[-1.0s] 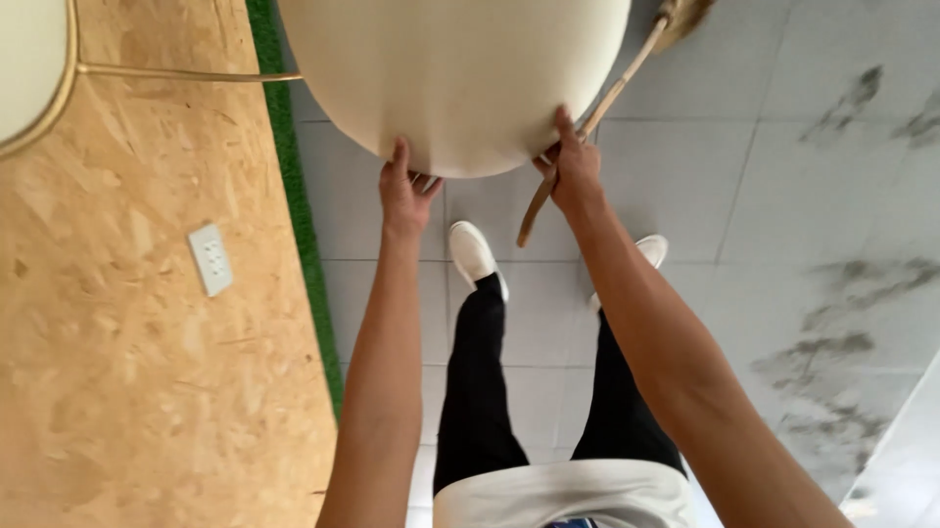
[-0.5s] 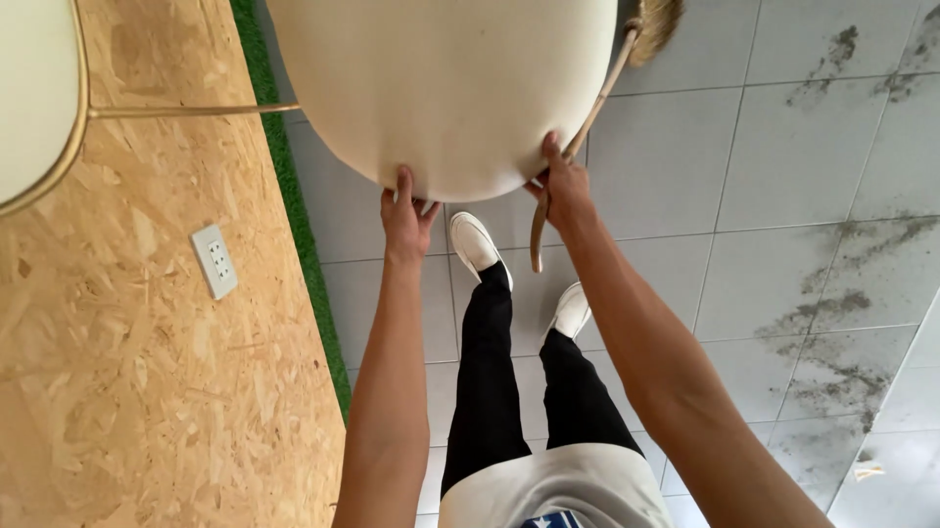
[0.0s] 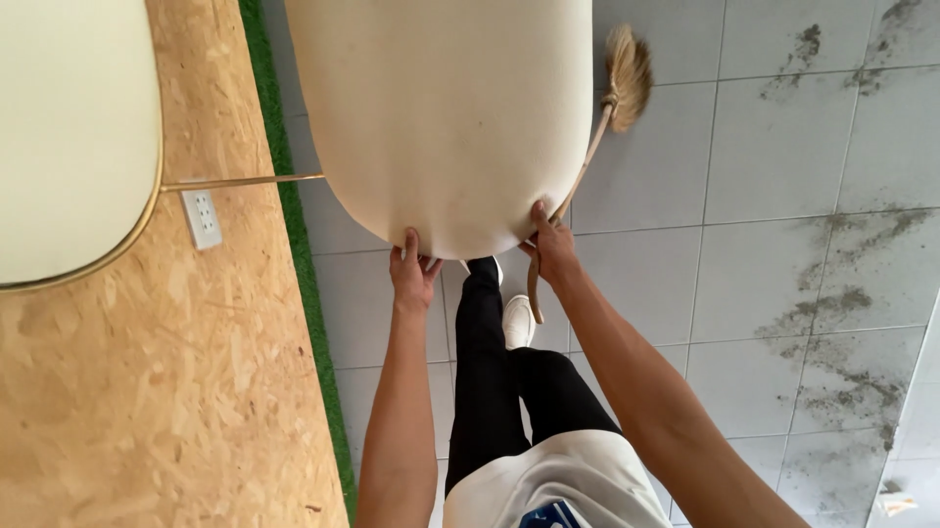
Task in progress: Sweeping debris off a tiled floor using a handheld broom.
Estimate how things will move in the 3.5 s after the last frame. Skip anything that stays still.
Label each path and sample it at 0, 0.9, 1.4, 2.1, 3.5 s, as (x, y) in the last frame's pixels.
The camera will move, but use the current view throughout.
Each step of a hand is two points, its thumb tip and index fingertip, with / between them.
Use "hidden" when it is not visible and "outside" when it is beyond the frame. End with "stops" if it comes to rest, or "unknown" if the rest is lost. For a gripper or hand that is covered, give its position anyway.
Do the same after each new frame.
cream padded bench with gold frame: (441, 88) (462, 327) (455, 407) (450, 387) (450, 387)
straw broom with wooden handle: (596, 139) (592, 352) (574, 422) outside (590, 149)
left hand: (408, 225)/(400, 236) (435, 429)/(425, 415) (430, 513)/(424, 499) outside (669, 286)/(671, 290)
right hand: (541, 204)/(540, 214) (543, 397)/(545, 390) (528, 487)/(533, 479) outside (621, 218)/(634, 238)

